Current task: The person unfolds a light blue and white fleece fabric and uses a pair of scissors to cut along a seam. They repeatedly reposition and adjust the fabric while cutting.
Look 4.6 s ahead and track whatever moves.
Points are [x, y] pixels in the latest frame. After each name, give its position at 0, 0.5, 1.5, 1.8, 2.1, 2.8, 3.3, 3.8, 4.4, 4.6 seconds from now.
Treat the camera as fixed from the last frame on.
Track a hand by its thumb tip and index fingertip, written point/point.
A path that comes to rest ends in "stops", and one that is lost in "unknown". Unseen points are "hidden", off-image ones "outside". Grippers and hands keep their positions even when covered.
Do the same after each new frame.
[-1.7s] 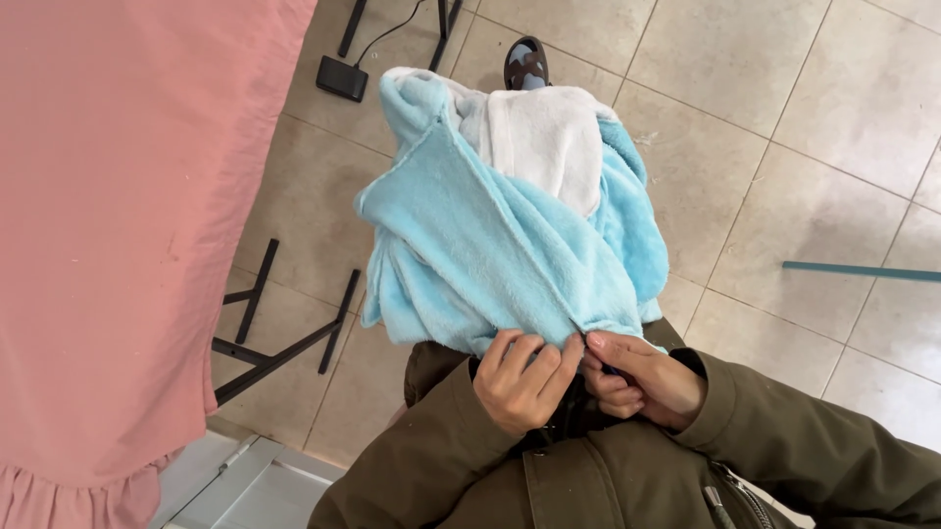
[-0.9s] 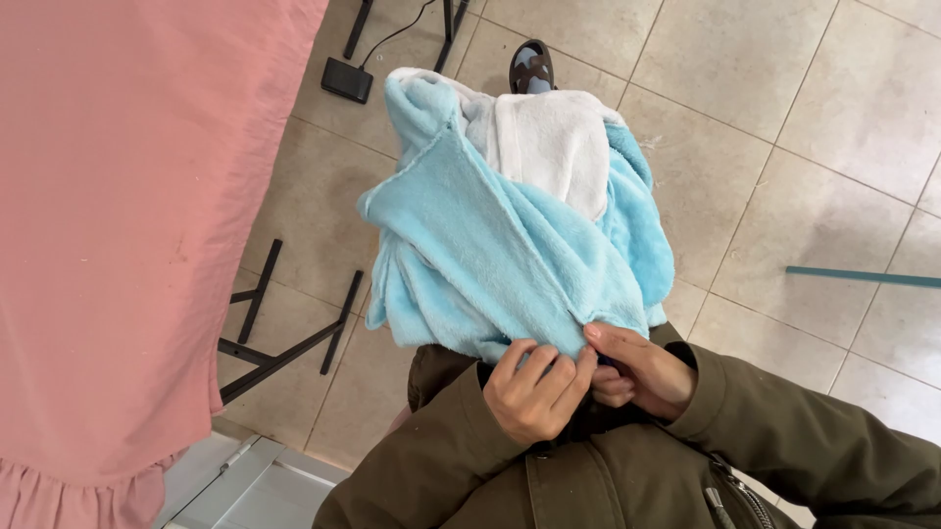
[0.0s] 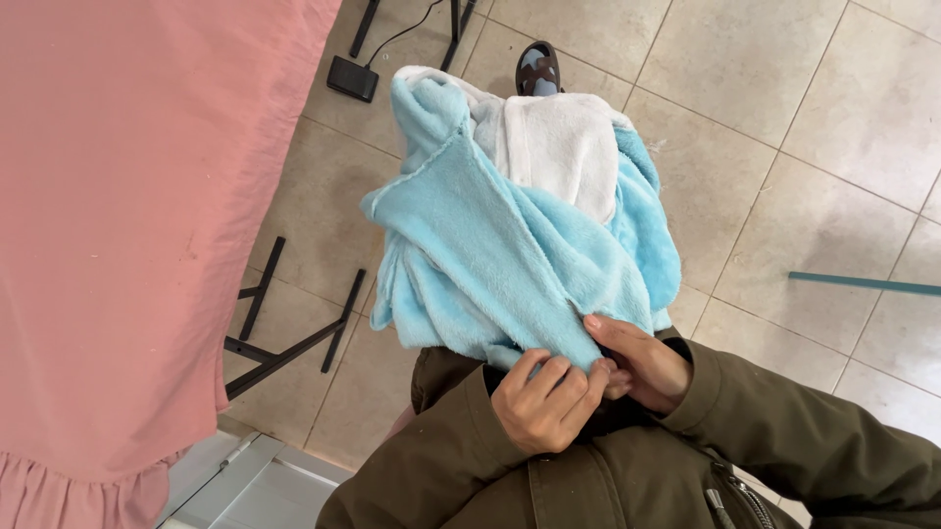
light blue and white fleece garment: [518, 228] [517, 232] [518, 235] [521, 240] [527, 243] [514, 247] [518, 270] [525, 270] [536, 257] [524, 245]
small dark blue scissors: [606, 351] [596, 340] [603, 354] [582, 300] [605, 297] [700, 341] [531, 195] [549, 223] [604, 248] [623, 254]
left hand: [608, 377]/[599, 361] [613, 380]/[601, 366] [567, 372]/[563, 355] [526, 341]/[498, 296] [519, 283]/[509, 239] [554, 387]/[564, 355] [460, 170]/[442, 175] [435, 197]/[443, 167] [535, 245]/[526, 184] [555, 309]/[555, 248]
right hand: [597, 319]/[604, 348] [583, 306]/[594, 338] [600, 335]/[594, 346] [567, 321]/[582, 283] [608, 293]/[607, 273] [670, 372]/[652, 354] [518, 204]/[500, 207] [526, 233]/[524, 231] [576, 266]/[587, 245] [599, 261]/[605, 248]

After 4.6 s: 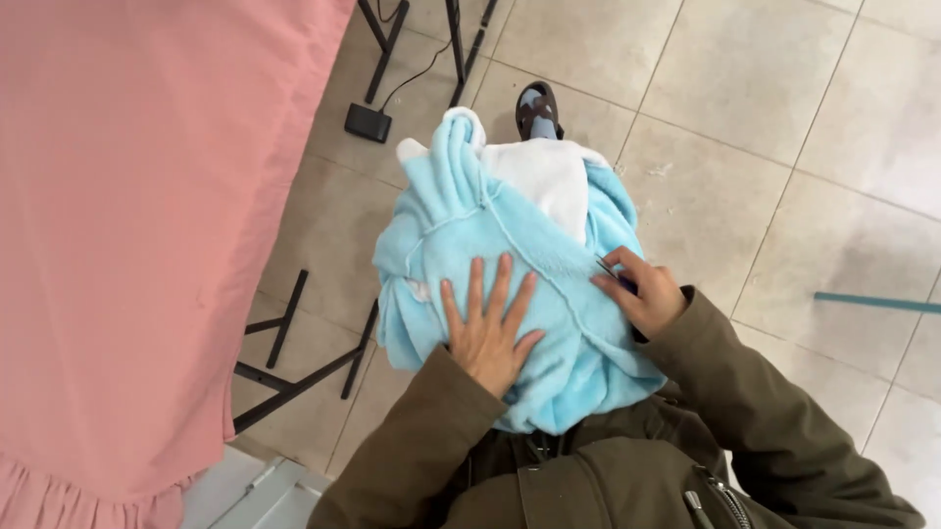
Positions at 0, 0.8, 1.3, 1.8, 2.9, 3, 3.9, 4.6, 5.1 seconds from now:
small dark blue scissors: [617, 276] [617, 389] [614, 382] [611, 378] [604, 363] [600, 357] [597, 342] [596, 341] [589, 315]
left hand: [544, 335]/[538, 276] [569, 365]/[575, 346] [569, 366]/[573, 348] [576, 371]/[575, 352] [583, 387]/[583, 366] [585, 387]/[582, 368] [589, 398]/[589, 380] [573, 398]/[575, 382] [545, 331]/[518, 278]
right hand: [594, 284]/[601, 271] [614, 361]/[604, 397] [607, 349]/[613, 386] [607, 346]/[613, 386] [590, 324]/[613, 368] [588, 321]/[610, 365] [581, 303]/[605, 346] [581, 307]/[601, 344] [573, 339]/[584, 296]

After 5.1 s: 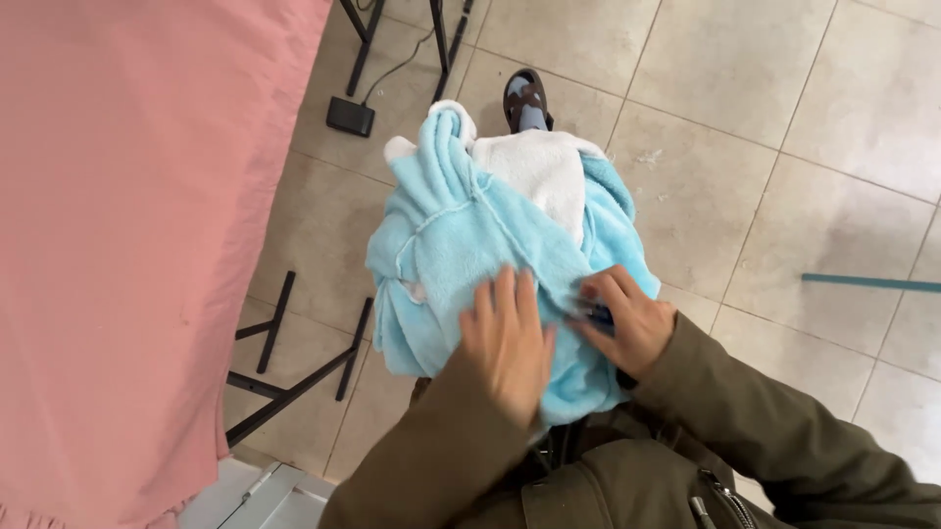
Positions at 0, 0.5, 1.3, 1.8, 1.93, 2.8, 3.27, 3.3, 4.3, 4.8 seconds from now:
light blue and white fleece garment: [512, 262] [513, 277] [511, 293] [526, 294] [529, 291] [512, 267] [524, 260] [525, 260] [513, 261] [511, 262]
small dark blue scissors: [591, 312] [667, 353] [511, 201] [636, 208] [640, 184] [631, 295] [590, 372] [591, 371] [589, 354] [585, 343]
left hand: [548, 328]/[520, 275] [506, 348]/[510, 344] [428, 187]/[431, 181] [445, 220]/[446, 198] [466, 192]/[452, 176] [570, 356]/[542, 324] [549, 352]/[552, 336] [549, 353]/[553, 337] [550, 367]/[552, 348] [556, 371]/[557, 355]
right hand: [575, 336]/[586, 292] [660, 355]/[648, 335] [496, 199]/[479, 201] [578, 236]/[583, 206] [599, 201]/[603, 193] [642, 287]/[609, 306] [588, 343]/[571, 374] [587, 341]/[570, 373] [584, 325]/[582, 357] [580, 315]/[579, 348]

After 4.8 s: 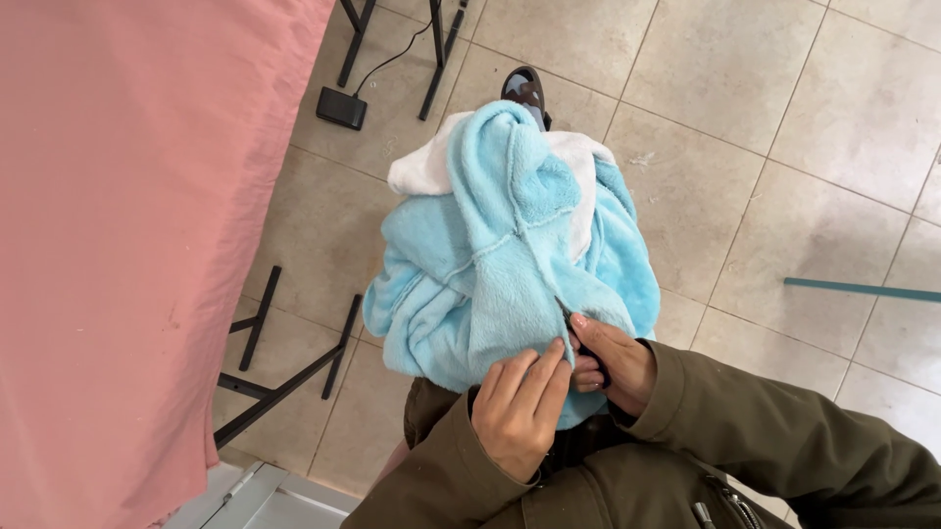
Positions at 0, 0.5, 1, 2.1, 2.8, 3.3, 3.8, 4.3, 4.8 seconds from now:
light blue and white fleece garment: [512, 260] [512, 261] [514, 262] [514, 268] [512, 267] [511, 269] [517, 269] [517, 285] [535, 295]
small dark blue scissors: [584, 345] [577, 335] [572, 326] [568, 323] [561, 304] [553, 282] [570, 297] [583, 274] [655, 300]
left hand: [559, 375]/[560, 357] [561, 379]/[563, 363] [553, 383]/[553, 369] [558, 396]/[560, 374] [559, 400]/[564, 379] [564, 401]/[564, 384] [536, 388]/[537, 372] [407, 348]/[397, 327] [473, 215]/[484, 185]
right hand: [580, 317]/[578, 350] [575, 307]/[580, 347] [566, 295]/[570, 336] [561, 289]/[566, 327] [558, 275]/[561, 317] [553, 264]/[517, 290] [576, 275]/[567, 310] [559, 287]/[565, 259] [621, 308]/[621, 290]

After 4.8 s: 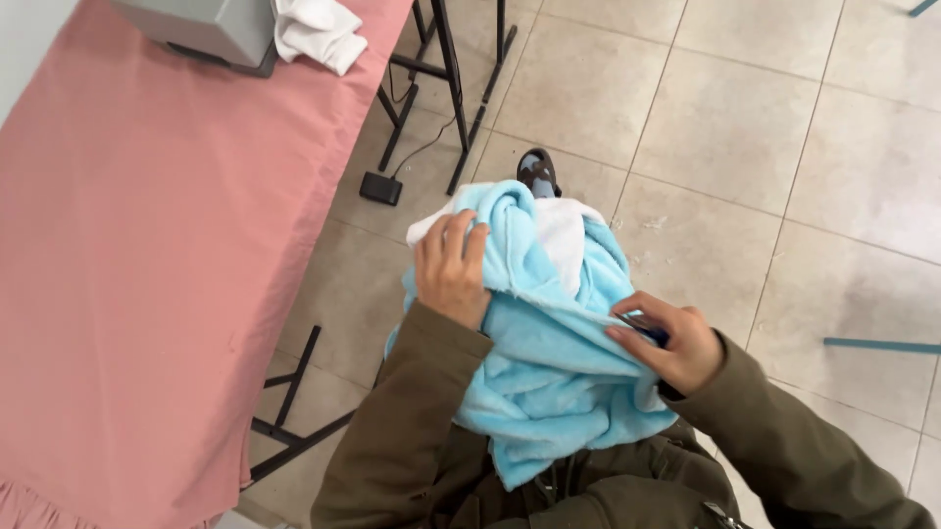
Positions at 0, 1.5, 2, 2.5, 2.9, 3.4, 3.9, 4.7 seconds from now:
light blue and white fleece garment: [532, 326] [432, 397] [623, 338] [493, 331] [517, 314] [525, 302] [529, 303] [514, 298]
small dark blue scissors: [644, 329] [565, 267] [580, 253] [591, 243] [598, 237] [577, 220] [561, 208] [646, 340]
left hand: [475, 256]/[483, 230] [128, 349]/[214, 280] [445, 502]/[495, 393] [514, 346]/[537, 311] [473, 252]/[496, 235] [529, 330]/[547, 290] [488, 228]/[491, 212] [497, 358]/[513, 321]
right hand: [613, 337]/[614, 321] [544, 281]/[525, 252] unknown

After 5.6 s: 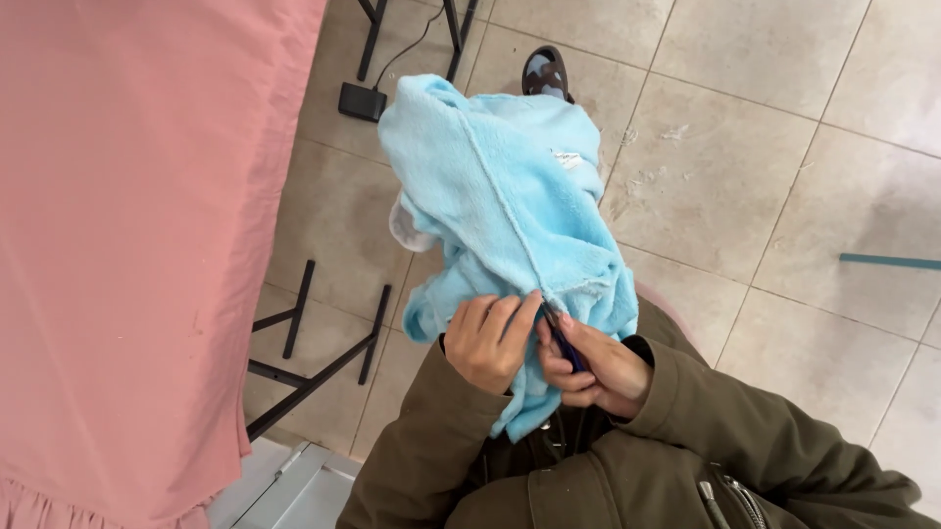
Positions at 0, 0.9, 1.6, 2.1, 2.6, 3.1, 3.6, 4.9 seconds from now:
light blue and white fleece garment: [512, 235] [511, 232] [509, 236] [510, 238] [511, 239] [510, 241] [507, 248] [495, 269]
small dark blue scissors: [565, 339] [568, 329] [569, 329] [572, 331] [571, 326] [571, 316] [604, 284] hidden
left hand: [526, 311]/[535, 290] [541, 321]/[547, 309] [552, 342]/[555, 324] [565, 349]/[563, 339] [563, 365]/[567, 353] [542, 356]/[542, 351] [509, 276]/[523, 258] [474, 393]/[503, 350]
right hand: [567, 314]/[546, 344] [568, 300]/[579, 352] [565, 303]/[578, 339] [566, 298]/[584, 341] [562, 293]/[584, 337] [568, 287]/[571, 324] [610, 269]/[593, 293] [509, 222]/[516, 181]

